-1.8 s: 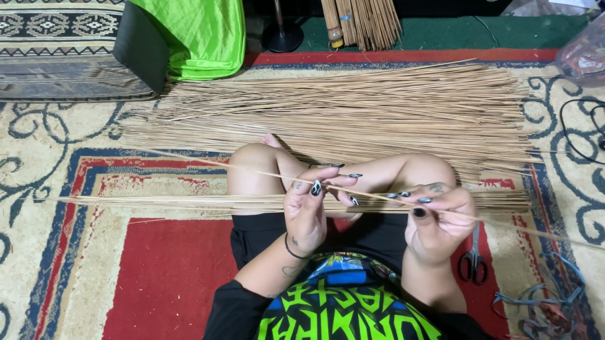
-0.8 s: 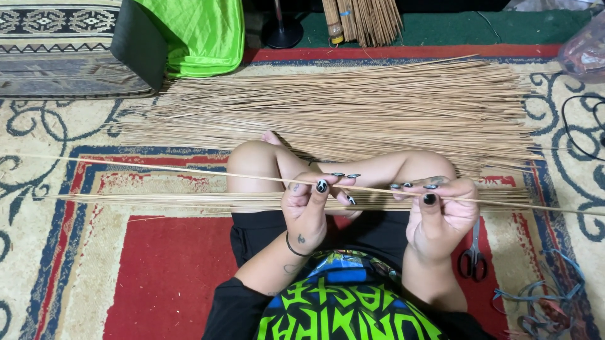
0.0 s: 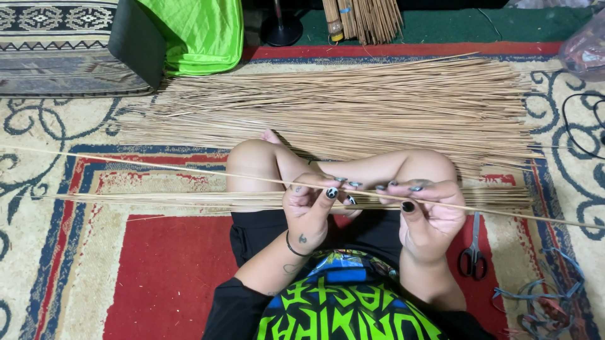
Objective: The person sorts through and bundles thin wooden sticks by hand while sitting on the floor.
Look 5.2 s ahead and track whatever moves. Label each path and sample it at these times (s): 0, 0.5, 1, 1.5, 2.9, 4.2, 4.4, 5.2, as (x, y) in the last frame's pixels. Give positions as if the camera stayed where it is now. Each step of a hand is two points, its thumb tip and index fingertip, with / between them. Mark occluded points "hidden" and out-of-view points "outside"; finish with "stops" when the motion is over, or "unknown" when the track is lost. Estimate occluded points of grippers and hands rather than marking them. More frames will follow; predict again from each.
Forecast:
thin wooden stick: (340, 190) (349, 186) (353, 182) (364, 184) (398, 191) (437, 193) (445, 194) (456, 197)
left hand: (331, 188)/(336, 183) (321, 179)/(332, 177) (311, 176)/(324, 175) (299, 182)/(317, 172) (320, 179)/(336, 179) (346, 183)/(349, 180) (323, 177)/(333, 173) (313, 177)/(329, 182)
right hand: (409, 201)/(420, 197) (412, 192)/(423, 192) (426, 189)/(439, 188) (441, 189)/(451, 189) (421, 189)/(437, 192) (413, 186)/(429, 184) (421, 186)/(438, 186) (417, 189)/(428, 190)

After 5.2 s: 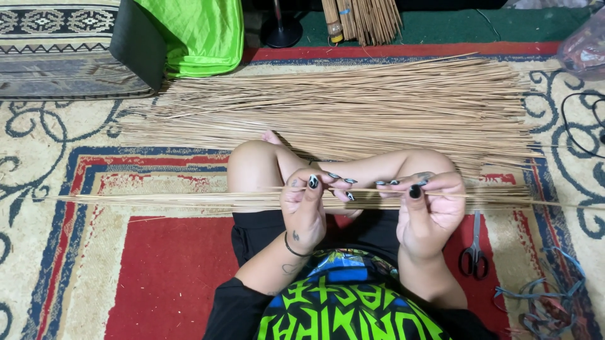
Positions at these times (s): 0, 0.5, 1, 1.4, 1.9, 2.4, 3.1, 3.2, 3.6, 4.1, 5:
thin wooden stick: (454, 195) (457, 188) (457, 185) (448, 196) (434, 188) (400, 182) (367, 183) (362, 181) (348, 178) (334, 185) (330, 183)
left hand: (312, 176)/(328, 181) (287, 179)/(294, 172) (282, 181)/(293, 178) (317, 185)/(331, 187) (320, 176)/(323, 173) (313, 173)/(315, 167) (306, 173)/(310, 170) (304, 172)/(308, 166) (304, 169)/(311, 164) (348, 186)/(351, 182) (314, 176)/(327, 176)
right hand: (416, 188)/(426, 188) (439, 180)/(449, 180) (449, 178)/(458, 176) (401, 190)/(414, 191) (418, 184)/(429, 186) (435, 181)/(443, 181) (445, 185)/(448, 180) (445, 187)/(452, 183) (433, 184)/(440, 183) (406, 193)/(418, 193) (415, 188)/(424, 187)

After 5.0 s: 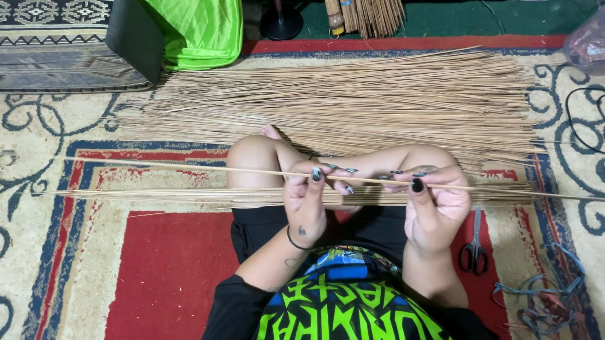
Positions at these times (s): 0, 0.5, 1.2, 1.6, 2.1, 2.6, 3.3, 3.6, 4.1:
thin wooden stick: (331, 177) (316, 170) (292, 173) (268, 172) (240, 165) (196, 176) (189, 137) (198, 157) (213, 165)
left hand: (315, 170)/(327, 170) (310, 165)/(316, 163) (309, 172)/(312, 169) (314, 170)/(316, 166) (316, 169)/(313, 167) (354, 187)/(341, 175) (327, 166)/(317, 168) (312, 170)/(318, 161) (311, 171)/(321, 169)
right hand: (418, 182)/(426, 182) (444, 176)/(448, 174) (424, 179)/(429, 177) (425, 179)/(430, 177) (441, 179)/(447, 177) (380, 190)/(392, 191) (394, 202)/(405, 200) (416, 189)/(422, 182) (428, 185)/(430, 180)

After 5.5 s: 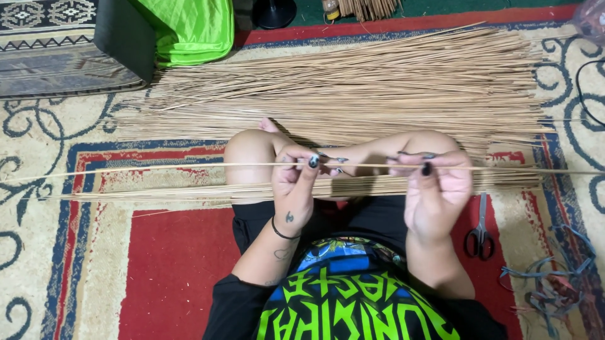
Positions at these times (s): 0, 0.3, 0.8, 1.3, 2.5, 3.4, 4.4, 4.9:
thin wooden stick: (312, 164) (337, 156) (337, 163) (309, 161) (326, 166) (374, 173) (411, 168) (399, 152)
left hand: (315, 159)/(315, 156) (276, 152)/(283, 153) (299, 164)/(301, 159) (317, 163)/(323, 161) (253, 164)/(262, 160) (321, 170)/(323, 169) (345, 177)/(351, 166) (325, 171)/(325, 166)
right hand: (427, 167)/(432, 163) (455, 158)/(461, 154) (410, 163)/(418, 157) (395, 168)/(404, 165) (435, 172)/(443, 173) (442, 172)/(451, 171) (439, 168)/(444, 165) (393, 211)/(392, 206)

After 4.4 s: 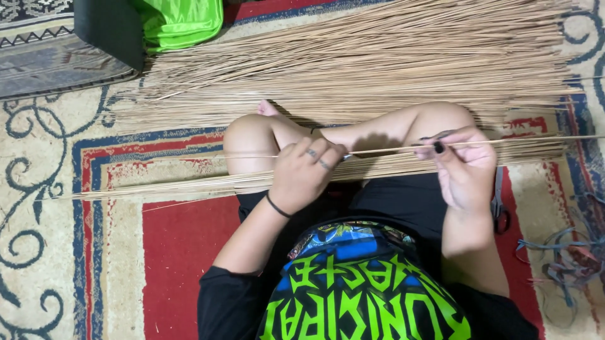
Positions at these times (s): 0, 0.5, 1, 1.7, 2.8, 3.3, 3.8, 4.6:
thin wooden stick: (406, 147) (392, 131) (366, 152) (347, 161) (280, 160) (244, 164) (244, 169) (267, 136)
left hand: (335, 161)/(341, 149) (313, 157)/(312, 151) (289, 164)/(295, 156) (324, 171)/(329, 158) (302, 156)/(302, 156) (312, 152)/(303, 154) (295, 161)/(290, 158) (289, 139)/(281, 138)
right hand: (439, 145)/(445, 141) (384, 198)/(384, 192) (398, 150)/(397, 146) (366, 164)/(364, 157) (409, 147)/(403, 141) (478, 113)/(497, 105) (420, 159)/(418, 159) (436, 139)/(438, 137)

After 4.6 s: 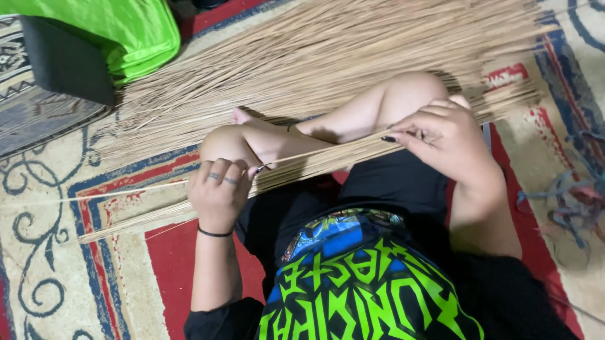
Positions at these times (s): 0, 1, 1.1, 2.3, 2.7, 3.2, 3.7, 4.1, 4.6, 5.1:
thin wooden stick: hidden hidden hidden hidden hidden (296, 68) (259, 138) (180, 159) (157, 170) (126, 195)
left hand: (252, 169)/(244, 170) (302, 182)/(303, 169) (302, 182)/(306, 168) (315, 187)/(301, 160) (315, 181)/(305, 160) (305, 177)/(298, 155) (276, 118)/(297, 104) (179, 166)/(189, 149) (280, 142)/(288, 135) (300, 150)/(295, 142)
right hand: (393, 133)/(395, 130) (434, 125)/(448, 105) (468, 104)/(483, 85) (339, 76)/(339, 67) (356, 78)/(352, 78) (352, 40)/(349, 43) (317, 117)/(308, 79) (370, 98)/(370, 90) (349, 141)/(348, 140) (338, 147)/(339, 141)

